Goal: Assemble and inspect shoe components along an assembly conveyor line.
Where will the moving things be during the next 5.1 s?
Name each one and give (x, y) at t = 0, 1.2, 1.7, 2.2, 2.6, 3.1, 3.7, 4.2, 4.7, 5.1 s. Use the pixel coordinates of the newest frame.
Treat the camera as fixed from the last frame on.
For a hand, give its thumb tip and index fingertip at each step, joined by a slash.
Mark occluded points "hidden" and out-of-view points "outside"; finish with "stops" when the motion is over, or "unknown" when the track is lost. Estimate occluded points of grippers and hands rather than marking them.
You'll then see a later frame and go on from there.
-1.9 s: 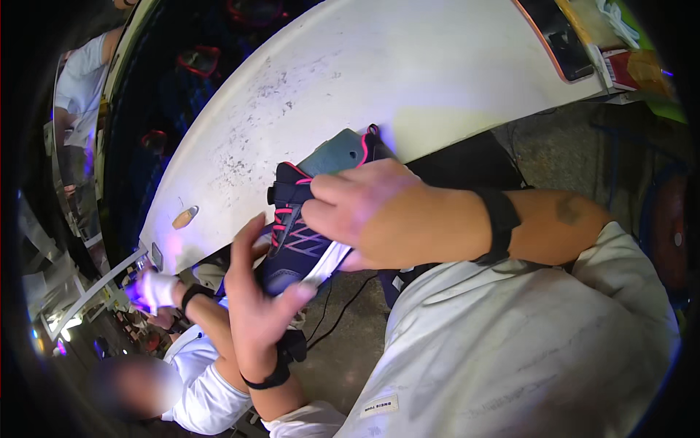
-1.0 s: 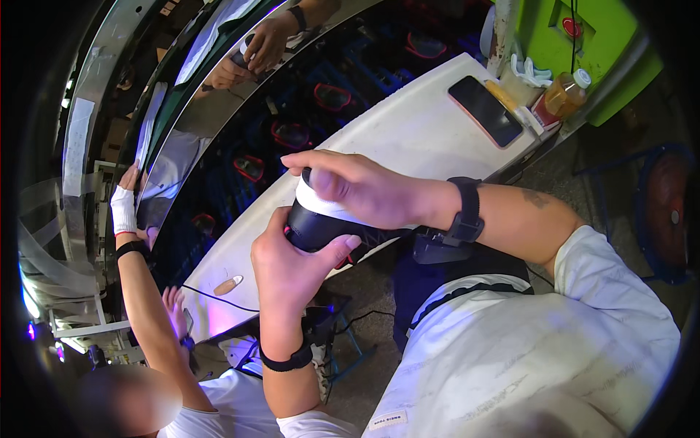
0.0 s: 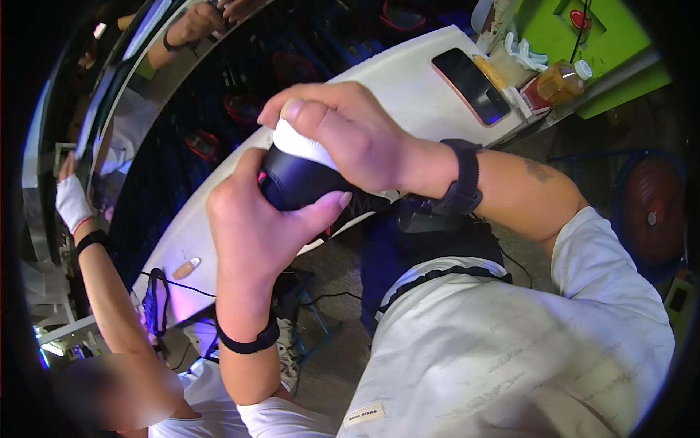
black and pink shoe upper: (306, 184) (354, 207) (340, 231) (268, 211) (286, 239) hidden hidden hidden hidden hidden
white shoe sole: (304, 146) (379, 183) (361, 206) (300, 223) (303, 260) hidden hidden hidden hidden hidden
black and pink shoe upper: (243, 109) (243, 109) (243, 109) (243, 109) (243, 109) (243, 109) (243, 109) (170, 120) (163, 162) (198, 248)
white shoe sole: hidden hidden hidden hidden hidden hidden hidden hidden (136, 4) (316, 88)
left hand: (330, 197)/(276, 172) (401, 229)/(322, 207) (401, 257)/(309, 195) (254, 229)/(239, 188) (291, 275)/(251, 247) (231, 143)/(230, 145) (204, 145)/(197, 143) (222, 119)/(209, 129) (207, 211)/(220, 172) (219, 272)/(218, 222)
right hand: (287, 113)/(274, 130) (396, 196)/(357, 160) (381, 241)/(298, 184) (334, 246)/(279, 154) (331, 256)/(293, 198) unknown

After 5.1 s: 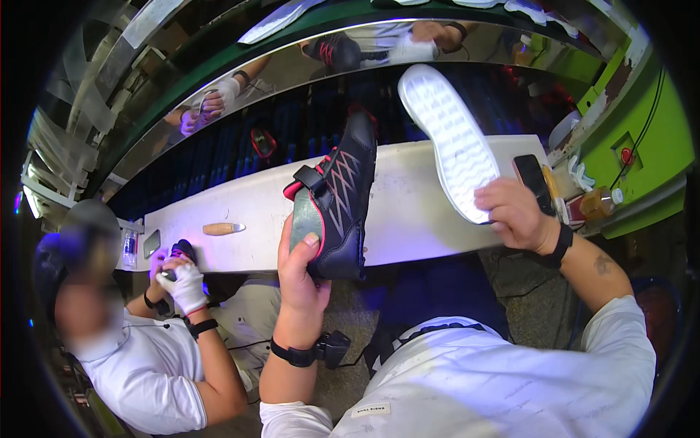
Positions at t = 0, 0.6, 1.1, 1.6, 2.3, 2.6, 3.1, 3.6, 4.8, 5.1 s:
black and pink shoe upper: (339, 203) (419, 230) (436, 222) (440, 223) (456, 221) (414, 229) (451, 213) (468, 227) (457, 260) (471, 247)
white shoe sole: (451, 142) (470, 180) (470, 180) (470, 180) (470, 180) (463, 187) (511, 208) (473, 268) (487, 284) (491, 268)
left hand: (312, 237)/(319, 200) (422, 265)/(392, 212) (424, 249)/(409, 210) (410, 250)/(383, 218) (376, 268)/(368, 219) (331, 263)/(326, 223) (436, 240)/(409, 209) (462, 291)/(424, 263) (485, 320)/(443, 309) (475, 292)/(461, 279)
right hand: (489, 216)/(488, 208) (413, 247)/(425, 174) (450, 268)/(455, 201) (427, 278)/(435, 206) (515, 215)/(490, 188) (475, 248)/(476, 223) (532, 217)/(520, 211) (486, 269)/(486, 261) (501, 295)/(475, 258) (525, 235)/(494, 243)

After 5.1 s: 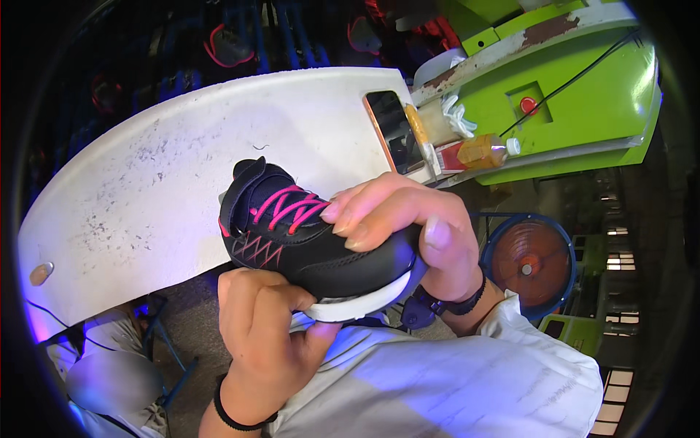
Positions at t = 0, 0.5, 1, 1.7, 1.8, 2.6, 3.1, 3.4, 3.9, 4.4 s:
black and pink shoe upper: (312, 241) (322, 218) (320, 196) (216, 319) (224, 316) (218, 315) (195, 292) (156, 289) (211, 184) (169, 211)
white shoe sole: (361, 303) (349, 265) (360, 224) (264, 378) (271, 375) (268, 384) (223, 370) (175, 354) (259, 213) (210, 167)
left hand: (336, 307)/(308, 302) (322, 275)/(300, 267) (336, 244)/(322, 230) (280, 437)/(173, 380) (291, 436)/(180, 382) (295, 415)/(192, 401) (238, 389)/(167, 352) (186, 374)/(108, 294) (204, 312)/(130, 201) (188, 246)/(130, 169)
right hand: (425, 238)/(355, 245) (437, 226)/(392, 200) (378, 214)/(397, 174) (264, 347)/(269, 305) (270, 365)/(278, 327) (276, 382)/(274, 344) (233, 334)/(238, 318) (197, 344)/(185, 308) (282, 145)/(286, 74) (316, 38)/(155, 47)

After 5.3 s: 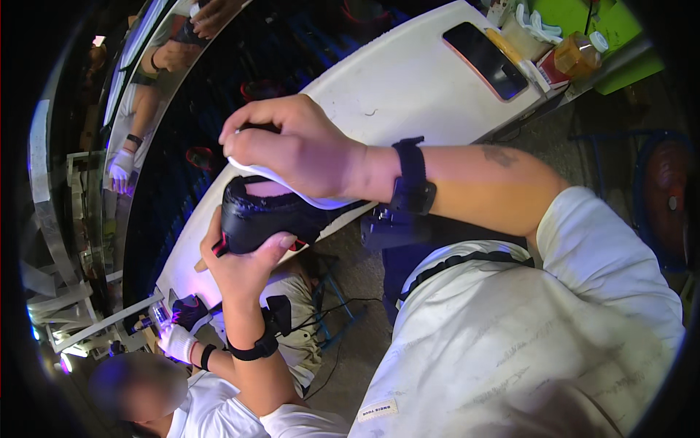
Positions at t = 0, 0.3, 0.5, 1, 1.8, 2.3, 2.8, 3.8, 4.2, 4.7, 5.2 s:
black and pink shoe upper: (268, 217) (270, 213) (274, 204) (308, 175) (377, 232) (293, 238) (289, 234) hidden hidden hidden hidden
white shoe sole: (290, 186) (270, 186) (278, 169) (309, 140) (395, 197) (310, 269) (310, 262) hidden hidden hidden hidden
black and pink shoe upper: hidden hidden hidden hidden (235, 115) (235, 115) (235, 115) (223, 124) (227, 128) (312, 179) (285, 164)
white shoe sole: hidden hidden hidden hidden hidden hidden hidden (149, 17) (149, 17) (97, 43) (424, 117)
left hand: (291, 234)/(234, 201) (293, 218)/(251, 189) (297, 215)/(256, 188) (334, 197)/(272, 174) (410, 250)/(330, 203) (286, 316)/(244, 240) (307, 294)/(259, 248) (249, 116)/(240, 123) (238, 117)/(218, 124) (252, 169)/(259, 167) (364, 174)/(335, 143)
right hand: (235, 145)/(227, 152) (225, 164)/(228, 164) (230, 145)/(228, 151) (271, 121)/(255, 128) (386, 239)/(313, 194) (349, 253)/(285, 194) (355, 236)/(307, 188) unknown

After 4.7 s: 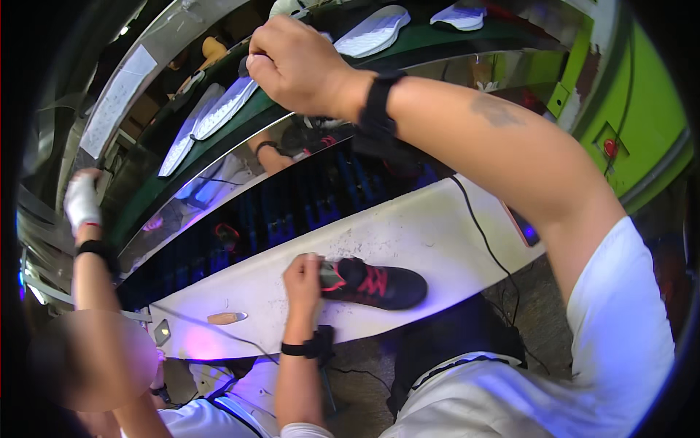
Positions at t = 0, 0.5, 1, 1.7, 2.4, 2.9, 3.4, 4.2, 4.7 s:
black and pink shoe upper: (370, 285) (363, 268) (448, 307) (455, 328) (462, 306) (471, 288) (469, 276) (421, 329) (401, 326)
white shoe sole: (254, 60) (489, 263) (457, 332) (459, 368) (487, 350) (501, 311) (493, 290) (438, 355) (400, 368)
left hand: (314, 257)/(317, 257) (416, 291)/(402, 261) (439, 318)/(413, 288) (460, 381)/(418, 376) (486, 355)/(464, 351) (480, 324)/(462, 318) (476, 309)/(460, 288) (437, 394)/(384, 360) (397, 380)/(368, 365)
right hand: (249, 70)/(254, 62) (510, 253)/(505, 244) (476, 325)/(474, 316) (473, 380)/(488, 344) (509, 319)/(475, 311) (531, 255)/(501, 275) (502, 282)/(505, 241) (425, 381)/(435, 362) (408, 364)/(419, 337)

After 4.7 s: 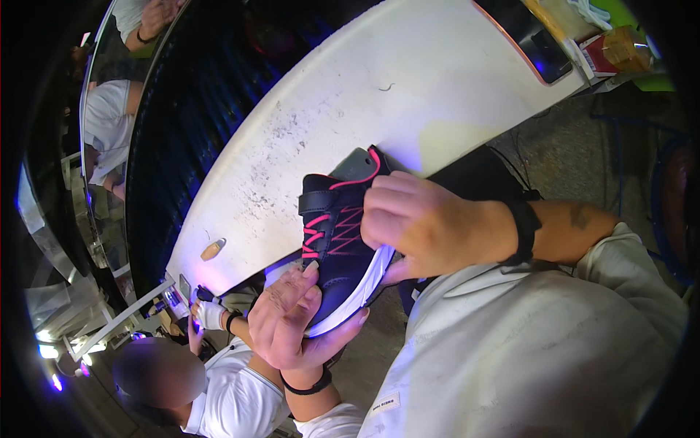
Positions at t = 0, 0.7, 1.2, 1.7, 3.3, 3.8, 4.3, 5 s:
black and pink shoe upper: (341, 235) (332, 151) (273, 206) (260, 217) (323, 235) hidden hidden hidden
white shoe sole: (361, 290) (398, 174) (289, 157) (249, 179) (342, 268) hidden hidden hidden
black and pink shoe upper: outside outside outside outside outside outside (296, 10) (306, 213)
left hand: (364, 303)/(314, 295) (359, 247)/(289, 174) (323, 218)/(264, 159) (294, 222)/(268, 190) (346, 299)/(284, 252) (271, 78)/(260, 80) (316, 5)/(268, 26) (283, 207)/(255, 198)
right hand: (380, 275)/(383, 239) (377, 73)/(357, 61) (289, 253)/(214, 137) (260, 214)/(223, 166) (387, 229)/(343, 178) unknown

